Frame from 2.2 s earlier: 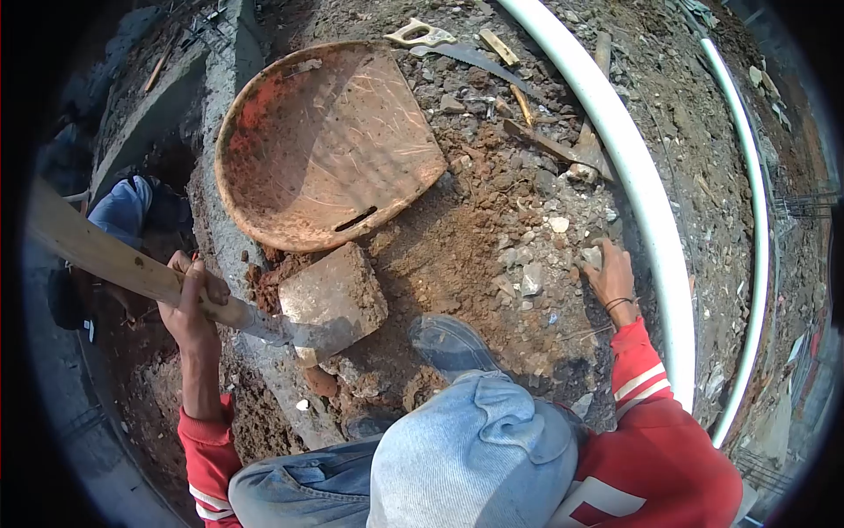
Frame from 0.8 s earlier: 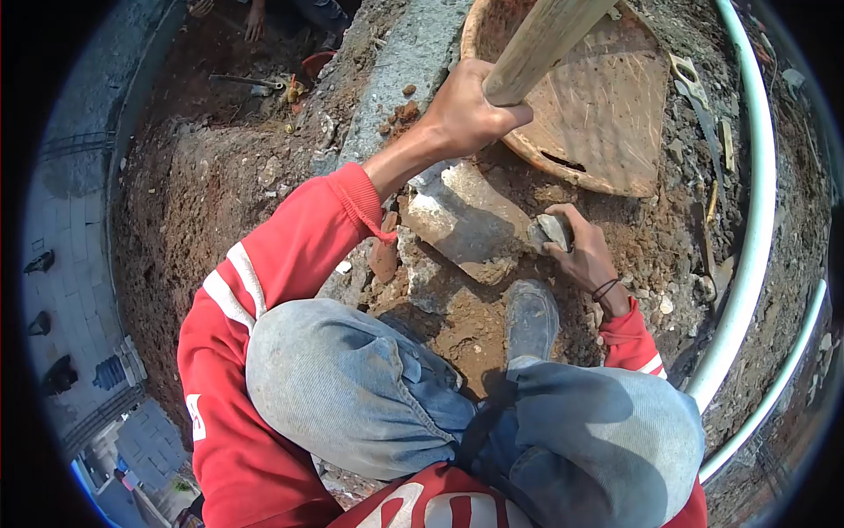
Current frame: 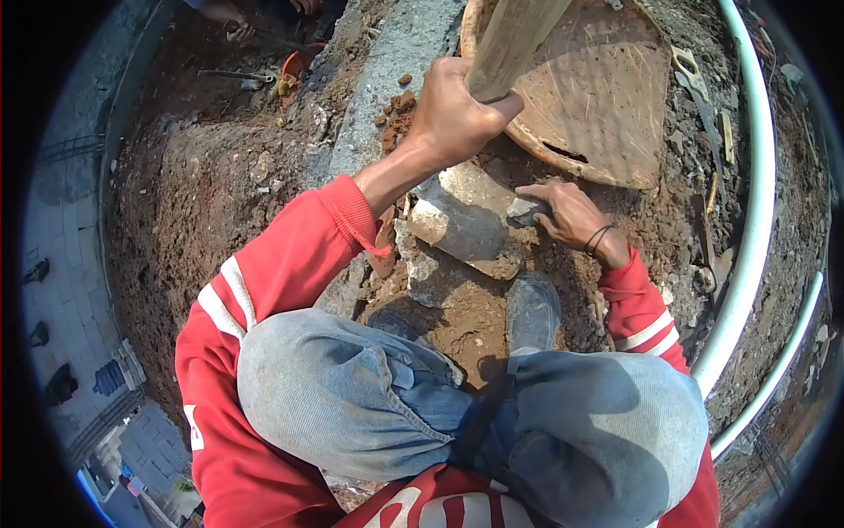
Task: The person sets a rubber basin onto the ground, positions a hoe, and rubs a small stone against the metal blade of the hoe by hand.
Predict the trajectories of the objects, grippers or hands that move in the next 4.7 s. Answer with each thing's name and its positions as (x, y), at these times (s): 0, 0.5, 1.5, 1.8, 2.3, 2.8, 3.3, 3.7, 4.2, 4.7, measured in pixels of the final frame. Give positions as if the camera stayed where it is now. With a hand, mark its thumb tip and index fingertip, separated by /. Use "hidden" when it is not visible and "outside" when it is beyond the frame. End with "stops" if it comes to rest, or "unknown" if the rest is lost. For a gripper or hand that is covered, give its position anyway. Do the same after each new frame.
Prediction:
hoe with wooden handle: (438, 189) (444, 212) (458, 192) (445, 194) (427, 203) (423, 203) (407, 209) (408, 204) (408, 206) (399, 205)
grey angular stone: (525, 209) (492, 266) hidden hidden hidden hidden hidden hidden hidden hidden
small whitish stone: (666, 296) (666, 296) (664, 300) (560, 231) (532, 221) (509, 243) (509, 221) (506, 229) (489, 263) (509, 202)
left hand: (512, 97)/(500, 104) (536, 131)/(520, 135) (481, 109)/(469, 100) (488, 115)/(471, 115) (502, 119)/(488, 117) (497, 124)/(477, 127) (510, 85)/(494, 84) (482, 81)/(464, 98) (492, 81)/(466, 101) (478, 76)/(453, 97)
right hand: (542, 210)/(523, 185) (513, 267)/(509, 263) (662, 290)/(667, 287) (569, 232)/(569, 225) (538, 217)/(540, 212) (518, 238)/(518, 230) (514, 220)/(515, 213) (512, 228)/(514, 222) (501, 259)/(504, 249) (515, 202)/(517, 195)

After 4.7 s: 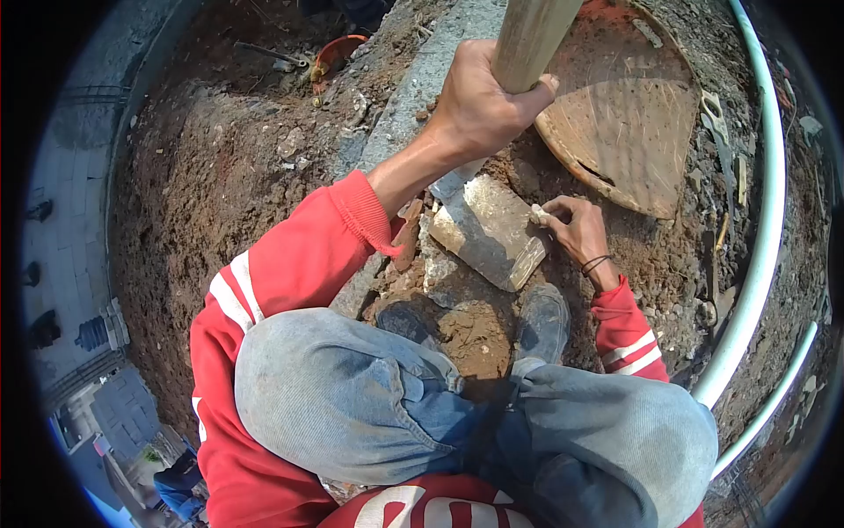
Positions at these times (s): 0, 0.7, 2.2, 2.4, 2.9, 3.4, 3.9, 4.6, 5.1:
hoe with wooden handle: (452, 189) (447, 185) (426, 190) stops
small whitish stone: (538, 213) (502, 255) (482, 248) (475, 244) (486, 267) (479, 243) (474, 237) (421, 214) (440, 217)
left hand: (548, 83)/(522, 97) (547, 82)/(523, 88) (535, 84)/(503, 92) (535, 90)/(503, 97) (548, 96)/(518, 101) (543, 82)/(516, 90) (545, 84)/(519, 90) (538, 90)/(504, 95) (539, 95)/(507, 98)
right hand: (545, 213)/(546, 207) (514, 251)/(517, 243) (494, 242)/(483, 235) (490, 239)/(482, 231) (497, 262)/(487, 255) (492, 240)/(483, 232) (484, 230)/(481, 223) (426, 213)/(421, 203) (455, 221)/(449, 215)

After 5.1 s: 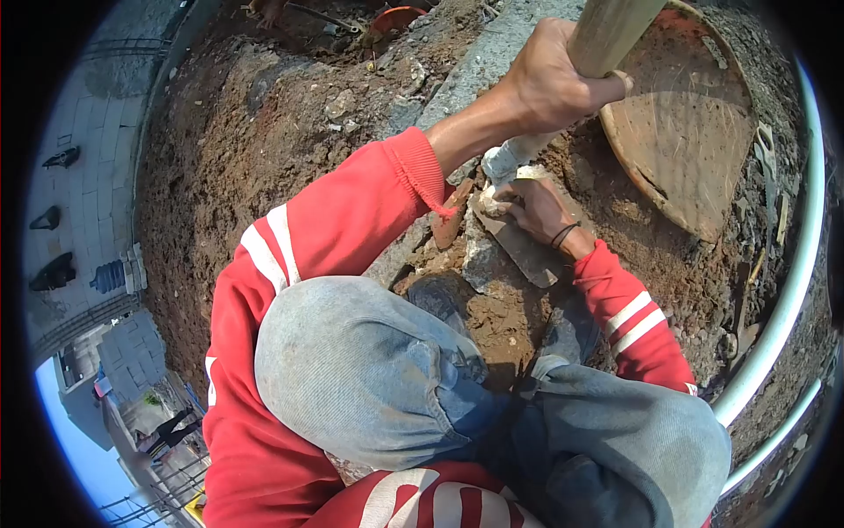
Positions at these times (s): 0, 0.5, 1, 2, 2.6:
hoe with wooden handle: (500, 165) (502, 163) (508, 162) (522, 153) (512, 153)
small whitish stone: (492, 201) (531, 241) (570, 224) (556, 249) (552, 230)
left hand: (626, 95)/(593, 92) (624, 84)/(595, 84) (621, 90)/(597, 91) (604, 86)/(573, 79) (602, 79)/(573, 76)
right hand: (507, 207)/(501, 199) (546, 231)/(541, 221) (576, 223)/(577, 219) (571, 259)/(565, 245) (566, 236)/(561, 229)

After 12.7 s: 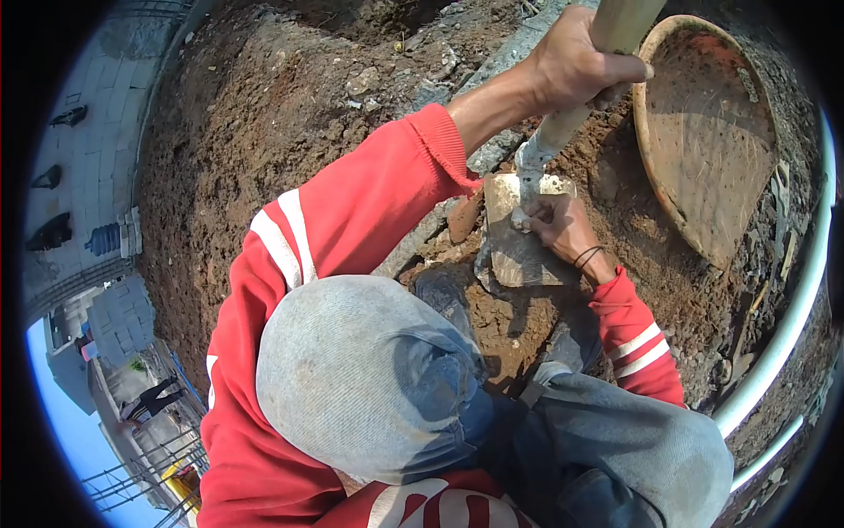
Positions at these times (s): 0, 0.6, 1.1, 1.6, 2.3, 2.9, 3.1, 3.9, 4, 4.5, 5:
hoe with wooden handle: hidden hidden (521, 158) (513, 156) (522, 154) (549, 159) (558, 160) (417, 170) (413, 175) (441, 185) (462, 202)
small whitish stone: (521, 219) (499, 204) (502, 201) (497, 195) (488, 205) (575, 231) (581, 221) (550, 265) (539, 269) (576, 272) (584, 259)
right hand: (520, 222)/(527, 218) (510, 200)/(514, 194) (508, 217)/(508, 212) (497, 191)/(497, 179) (501, 211)/(500, 210) (586, 235)/(586, 232) (590, 227)/(590, 224) (552, 267)/(549, 258) (539, 275)/(538, 262) (574, 276)/(574, 264) (585, 263)/(586, 254)

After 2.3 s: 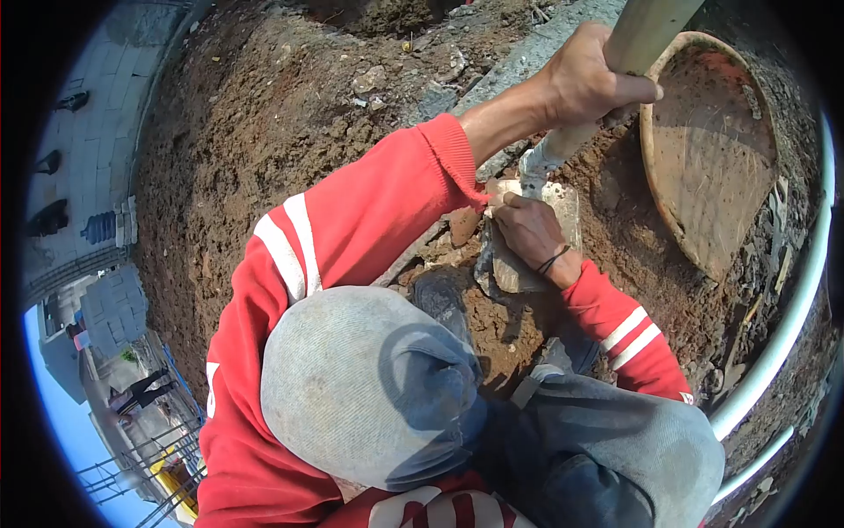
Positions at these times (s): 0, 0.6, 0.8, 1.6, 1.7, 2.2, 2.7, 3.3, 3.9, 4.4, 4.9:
hoe with wooden handle: (535, 165) (561, 171) (569, 172) (421, 171) (416, 176) (445, 188) (468, 207) (505, 252) (512, 242) (537, 235) (531, 237)
small whitish stone: (492, 210) (576, 239) (582, 230) (552, 272) (541, 276) (576, 280) (584, 267) (560, 273) (564, 250) (569, 214) (567, 218)
left hand: (660, 96)/(635, 95) (663, 88)/(636, 85) (654, 92)/(626, 87) (309, 200)/(316, 195) (334, 225)/(349, 226) (446, 164)/(437, 130) (464, 182)/(447, 139) (498, 289)/(501, 255) (511, 296)/(479, 228) (533, 287)/(502, 250) (522, 302)/(489, 257)
right hand: (505, 217)/(504, 215) (587, 244)/(587, 241) (591, 236)/(592, 233) (554, 275)/(552, 265) (541, 282)/(541, 269) (574, 283)/(574, 272) (585, 271)/(586, 262) (569, 278)/(569, 267) (570, 257)/(574, 249) (572, 221)/(575, 213) (572, 227)/(575, 221)

